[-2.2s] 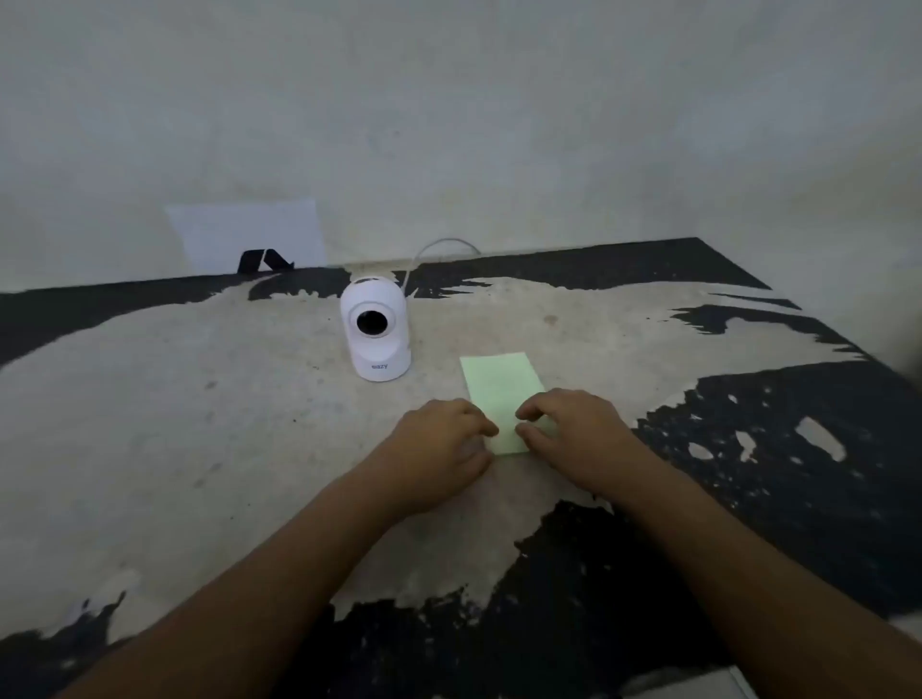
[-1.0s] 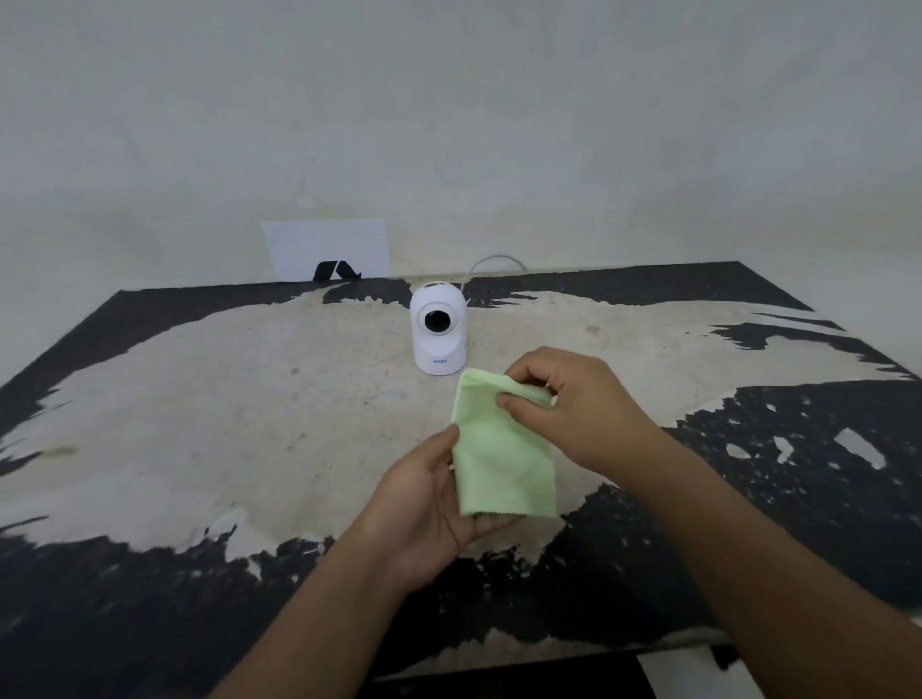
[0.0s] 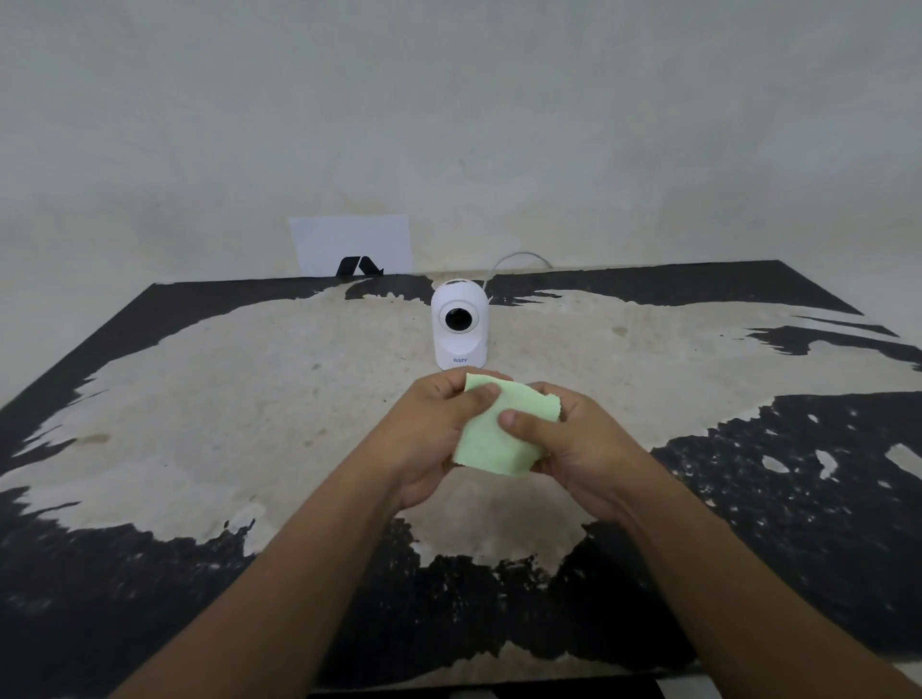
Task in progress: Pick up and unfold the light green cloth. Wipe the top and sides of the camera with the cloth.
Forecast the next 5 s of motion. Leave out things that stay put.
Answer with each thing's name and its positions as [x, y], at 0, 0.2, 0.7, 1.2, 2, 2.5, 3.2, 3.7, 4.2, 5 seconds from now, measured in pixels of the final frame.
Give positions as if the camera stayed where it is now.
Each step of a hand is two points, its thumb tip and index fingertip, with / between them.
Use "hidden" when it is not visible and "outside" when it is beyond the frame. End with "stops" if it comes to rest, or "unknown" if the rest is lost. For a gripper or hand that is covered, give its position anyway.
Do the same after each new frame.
light green cloth: [504, 428] [519, 378] [499, 326] [486, 319] [480, 278] [478, 296] [467, 368] [433, 366] [429, 340] [427, 328]
left hand: [495, 390]/[514, 391] [449, 360]/[457, 360] [469, 367]/[428, 325] [467, 359]/[436, 325] [471, 361]/[437, 325] [467, 355]/[435, 328] [456, 367]/[429, 328] [400, 343]/[416, 351] [424, 325]/[426, 326] [428, 317]/[447, 318]
right hand: [500, 421]/[498, 408] [514, 367]/[518, 368] [500, 323]/[499, 304] [465, 310]/[484, 304] [466, 279]/[480, 275] [448, 291]/[481, 279] [486, 361]/[481, 376] [468, 346]/[459, 337] [469, 295]/[471, 286] [471, 294]/[474, 289]

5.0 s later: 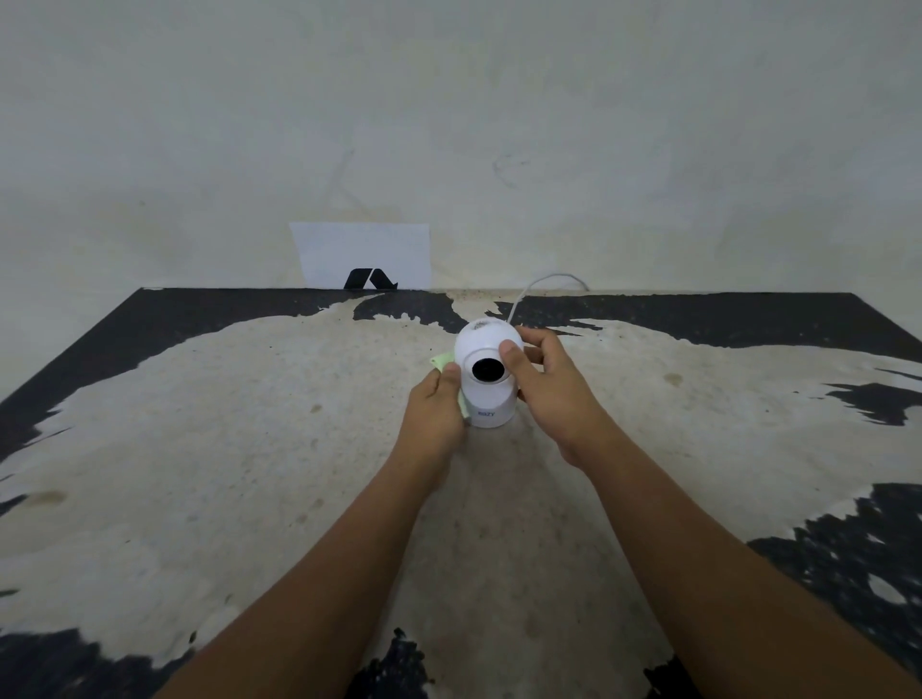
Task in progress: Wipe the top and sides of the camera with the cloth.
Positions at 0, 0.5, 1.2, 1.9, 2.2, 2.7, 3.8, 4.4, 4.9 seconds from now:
light green cloth: [449, 375] [451, 380] [464, 404] [496, 317] [503, 276] [466, 332] hidden [461, 338] [498, 374]
left hand: [451, 363]/[473, 361] [451, 369]/[478, 371] [470, 403]/[488, 423] [455, 295]/[456, 286] [495, 406]/[444, 353] [509, 414]/[457, 361] [502, 409]/[464, 369] [495, 396]/[454, 367] [504, 411]/[462, 366]
right hand: [505, 340]/[509, 330] [507, 341]/[511, 332] [507, 342]/[510, 334] [514, 299]/[523, 311] [511, 268]/[518, 271] [455, 301]/[469, 314] [410, 330]/[452, 358] [411, 372]/[450, 325] [472, 292]/[484, 338]

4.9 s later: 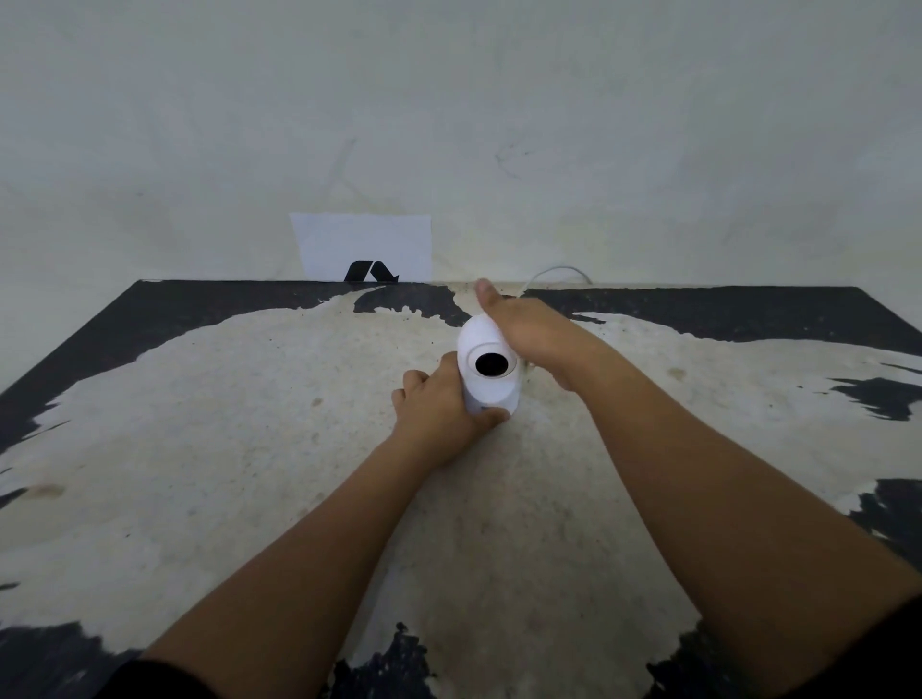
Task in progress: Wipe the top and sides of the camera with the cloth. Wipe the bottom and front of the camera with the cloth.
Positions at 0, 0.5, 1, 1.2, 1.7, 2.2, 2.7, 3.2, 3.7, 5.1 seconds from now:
light green cloth: [501, 368] [543, 409] [498, 431] [471, 410] [478, 396] [525, 403] [499, 407] [518, 417] [475, 391] [507, 415]
left hand: [506, 405]/[464, 359] [480, 409]/[453, 363] [479, 414]/[464, 427] [462, 394]/[446, 410] [462, 372]/[446, 364] [514, 374]/[456, 352] [489, 384]/[456, 352] [511, 389]/[456, 351] [460, 366]/[458, 362] [495, 404]/[454, 370]
right hand: [474, 285]/[486, 332] [535, 397]/[520, 396] [503, 393]/[498, 391] [524, 336]/[516, 330] [504, 316]/[500, 314] stops

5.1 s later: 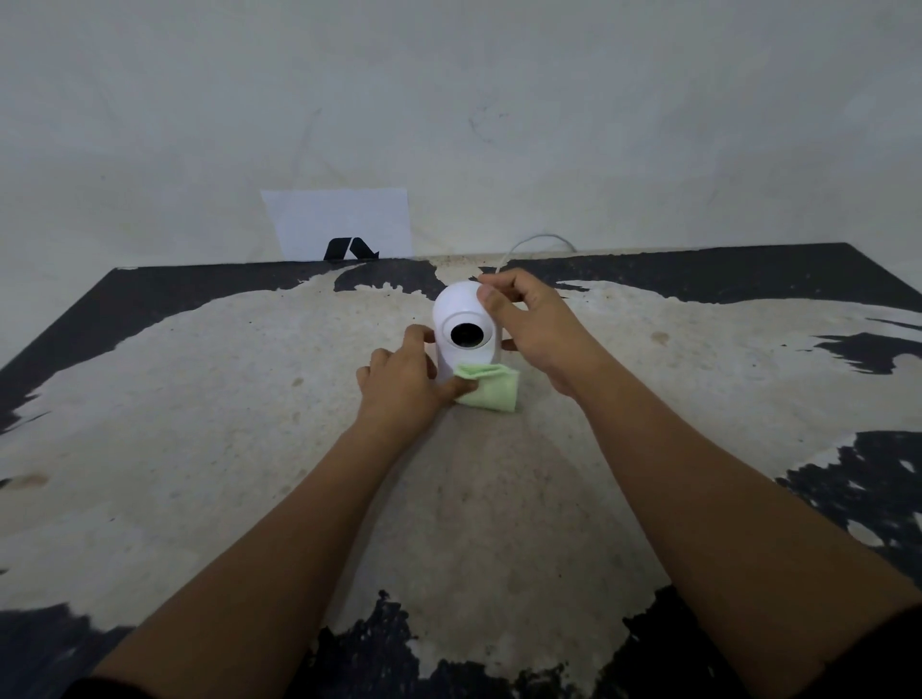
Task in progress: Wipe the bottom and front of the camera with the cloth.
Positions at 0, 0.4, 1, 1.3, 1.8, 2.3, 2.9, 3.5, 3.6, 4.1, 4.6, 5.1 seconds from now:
light green cloth: [488, 386] [472, 392] [489, 403] [472, 405] [448, 403] [492, 394] [466, 411] [514, 378] [517, 373] [494, 393] [456, 368] [449, 311]
left hand: [475, 375]/[433, 344] [444, 380]/[438, 388] [433, 284]/[438, 287] [446, 293]/[452, 296] [448, 292]/[449, 300] [448, 293]/[450, 299] [448, 294]/[450, 300] [449, 293]/[451, 300] [448, 292]/[450, 299] [448, 294]/[451, 297] [472, 386]/[447, 351] [441, 314]/[429, 314]
right hand: [482, 286]/[476, 285] [484, 380]/[506, 332] [488, 384]/[502, 374] [461, 384]/[499, 331] [449, 381]/[497, 339] [476, 373]/[495, 342] [458, 390]/[499, 347] [510, 352]/[507, 355] [515, 345]/[517, 347] [497, 369]/[505, 370] [477, 350]/[479, 352] [486, 279]/[472, 283]

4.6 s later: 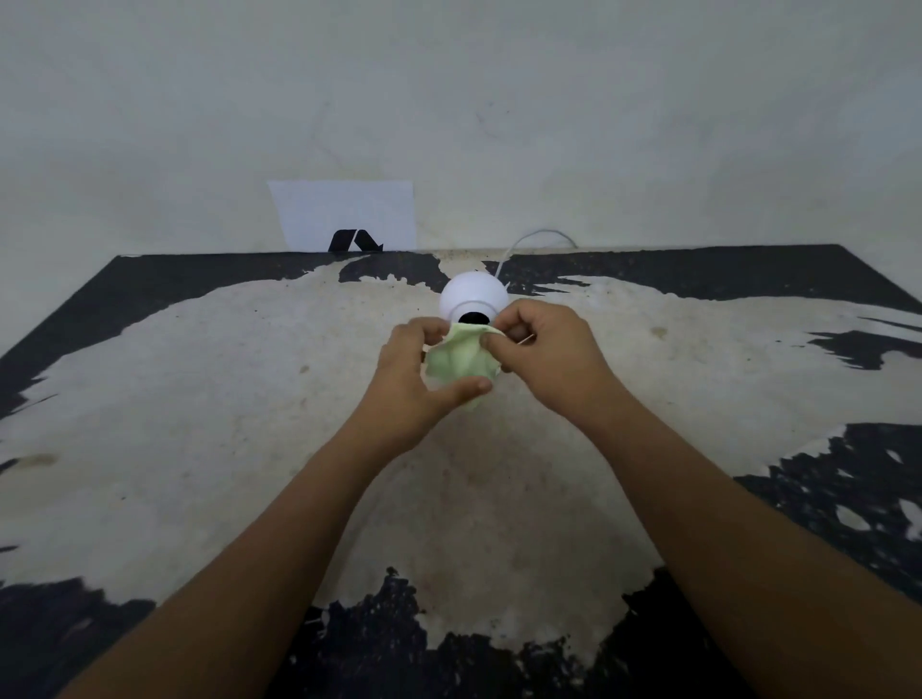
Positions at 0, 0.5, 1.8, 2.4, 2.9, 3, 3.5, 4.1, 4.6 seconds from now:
light green cloth: [462, 355] [456, 300] [461, 326] [501, 332] [456, 324] [462, 348] [476, 298] [490, 223] [482, 283]
left hand: [478, 372]/[454, 339] [448, 303]/[436, 302] [452, 330]/[447, 288] [496, 324]/[453, 283] [461, 340]/[449, 296] [465, 352]/[443, 308] [453, 302]/[444, 281] [433, 221]/[447, 242] [454, 270]/[430, 274]
right hand: [484, 338]/[486, 339] [493, 269]/[479, 273] [492, 278]/[480, 275] [494, 279]/[482, 274] [492, 281]/[482, 275] [493, 281]/[483, 274] [495, 253]/[484, 281] [498, 201]/[495, 207] [443, 262]/[437, 280]

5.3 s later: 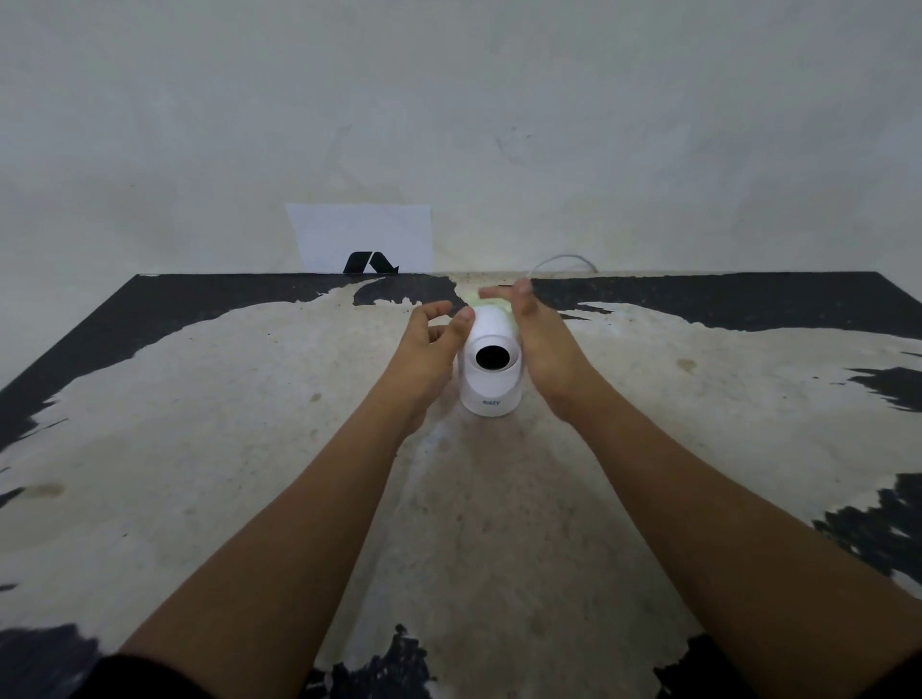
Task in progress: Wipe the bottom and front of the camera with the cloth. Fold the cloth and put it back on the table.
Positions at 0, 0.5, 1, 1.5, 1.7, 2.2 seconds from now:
light green cloth: [494, 306] [533, 341] [548, 425] [566, 485] [564, 478] [672, 479]
left hand: [465, 308]/[458, 309] [464, 307]/[458, 323] [461, 319]/[450, 313] [549, 420]/[549, 431] [555, 403]/[555, 421] [609, 501]/[600, 482]
right hand: [518, 270]/[467, 299] [500, 332]/[492, 335] [560, 412]/[546, 395] [569, 482]/[563, 433] [590, 510]/[594, 500] [689, 405]/[695, 403]

